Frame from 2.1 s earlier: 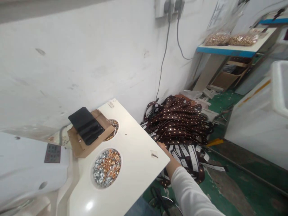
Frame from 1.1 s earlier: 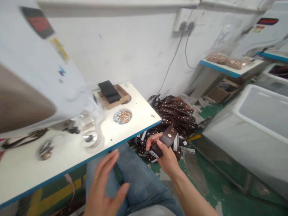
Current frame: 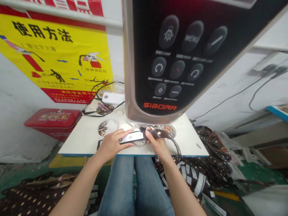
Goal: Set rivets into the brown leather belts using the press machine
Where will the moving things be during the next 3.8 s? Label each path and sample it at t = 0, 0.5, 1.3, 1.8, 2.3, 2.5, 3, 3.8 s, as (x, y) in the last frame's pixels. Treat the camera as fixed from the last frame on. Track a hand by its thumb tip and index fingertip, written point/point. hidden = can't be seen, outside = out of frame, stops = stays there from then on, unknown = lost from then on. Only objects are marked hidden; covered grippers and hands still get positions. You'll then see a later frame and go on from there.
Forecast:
left hand: (132, 143)/(132, 129) (133, 143)/(131, 132) (133, 143)/(131, 130) (133, 144)/(132, 128) (135, 142)/(134, 126) (136, 142)/(135, 128) (138, 145)/(137, 129) (131, 134)/(131, 128)

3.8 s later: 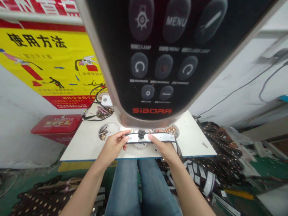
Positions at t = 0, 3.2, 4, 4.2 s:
brown studded leather belt: hidden hidden (226, 172) (241, 195)

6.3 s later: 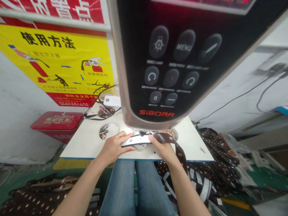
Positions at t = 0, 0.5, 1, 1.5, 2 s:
brown studded leather belt: (158, 138) (162, 147) (157, 137) (158, 147) (156, 138)
left hand: (134, 146)/(133, 132) (137, 155)/(137, 136) (133, 143)/(135, 132) (136, 153)/(137, 137) (130, 139)/(132, 133)
right hand: (150, 135)/(150, 134) (146, 143)/(148, 140) (147, 135)/(148, 134) (148, 142)/(151, 141) (151, 136)/(153, 135)

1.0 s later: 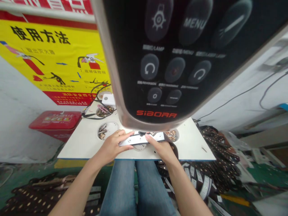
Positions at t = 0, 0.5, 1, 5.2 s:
brown studded leather belt: (157, 137) (158, 149) (156, 139) hidden
left hand: (132, 144)/(134, 132) (135, 155)/(136, 137) (129, 140)/(131, 133) (183, 200)/(190, 176)
right hand: (146, 135)/(148, 135) (148, 143)/(150, 142) (151, 136)/(153, 136) (205, 183)/(202, 178)

